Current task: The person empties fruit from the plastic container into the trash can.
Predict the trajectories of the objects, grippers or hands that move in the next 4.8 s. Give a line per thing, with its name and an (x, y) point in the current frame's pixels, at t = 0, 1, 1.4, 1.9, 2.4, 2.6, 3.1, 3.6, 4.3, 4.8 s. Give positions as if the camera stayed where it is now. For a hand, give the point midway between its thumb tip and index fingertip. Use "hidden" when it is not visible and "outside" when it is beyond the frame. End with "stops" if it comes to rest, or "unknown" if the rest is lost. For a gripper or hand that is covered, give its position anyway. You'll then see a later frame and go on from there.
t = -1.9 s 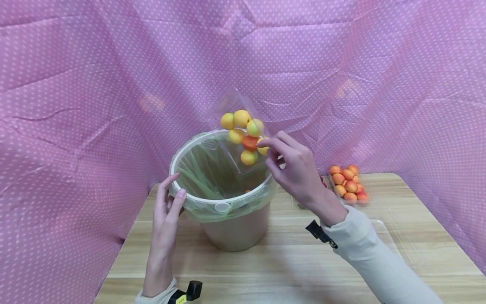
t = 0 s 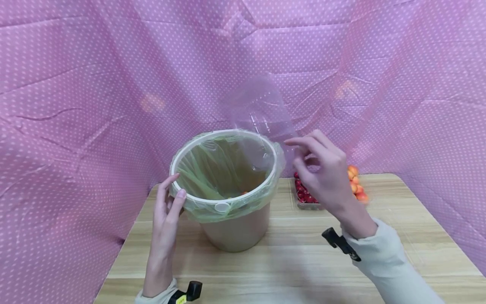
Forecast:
clear plastic fruit container: (262, 122) (313, 171) (318, 188) (317, 214) (316, 236) (313, 243) (308, 250) stops
right hand: (288, 150) (346, 198) (345, 212) (341, 233) (337, 251) (335, 255) (329, 261) (331, 260) (342, 240) (336, 206)

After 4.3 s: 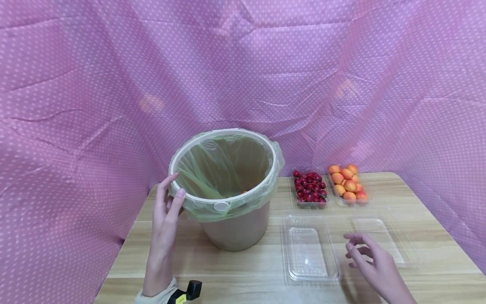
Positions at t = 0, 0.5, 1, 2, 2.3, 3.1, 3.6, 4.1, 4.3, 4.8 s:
clear plastic cherry container: (311, 187) (311, 187) (311, 187) (311, 187) (310, 187) (312, 188) (317, 179) (323, 169) (324, 164) (319, 156)
right hand: (342, 240) (336, 206) (328, 195) (321, 201) (320, 200) (325, 194) (330, 187) (339, 178) (342, 173) (346, 167)

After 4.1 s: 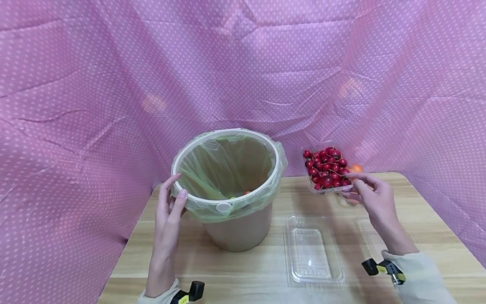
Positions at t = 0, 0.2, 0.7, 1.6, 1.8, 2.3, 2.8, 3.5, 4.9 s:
clear plastic cherry container: (327, 169) (328, 164) (323, 156) (300, 135) (294, 133) (277, 129) (266, 129) (257, 134) (251, 138)
right hand: (343, 179) (346, 174) (350, 167) (330, 145) (324, 142) (306, 139) (293, 139) (282, 141) (275, 148)

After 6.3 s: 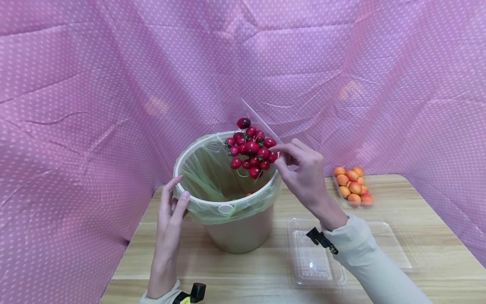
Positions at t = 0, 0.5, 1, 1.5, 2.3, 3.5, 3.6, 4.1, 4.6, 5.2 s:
clear plastic cherry container: (251, 139) (250, 136) (248, 134) (246, 134) (253, 131) (287, 137) (295, 138) (315, 146) (318, 158) (317, 166)
right hand: (274, 153) (273, 152) (271, 152) (270, 154) (280, 153) (322, 158) (327, 160) (344, 169) (348, 177) (341, 182)

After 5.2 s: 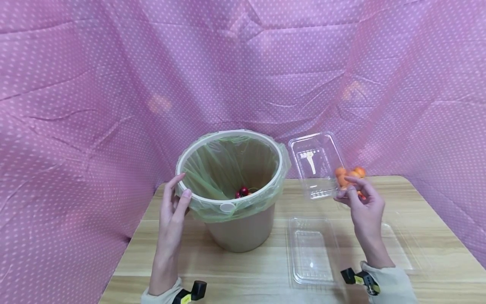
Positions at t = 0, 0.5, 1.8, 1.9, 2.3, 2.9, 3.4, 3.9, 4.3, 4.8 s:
clear plastic cherry container: (318, 165) (315, 170) (304, 192) stops
right hand: (343, 182) (339, 184) (324, 194) (324, 194) (319, 201) (321, 206) (330, 202) (348, 190) (365, 183) (378, 188)

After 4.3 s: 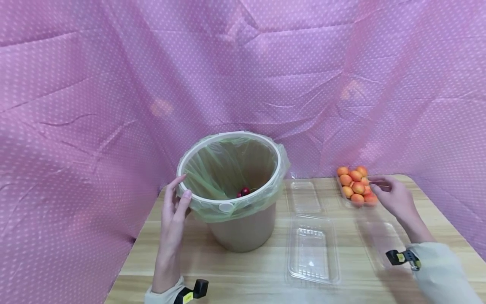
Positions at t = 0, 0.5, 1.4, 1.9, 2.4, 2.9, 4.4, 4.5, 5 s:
clear container of orange apricots: (357, 187) (357, 187) (357, 187) (360, 184) (366, 179) (367, 175) (350, 160) (349, 158) (340, 148)
right hand: (365, 181) (379, 187) (377, 191) (381, 189) (387, 186) (388, 184) (377, 169) (376, 167) (368, 157)

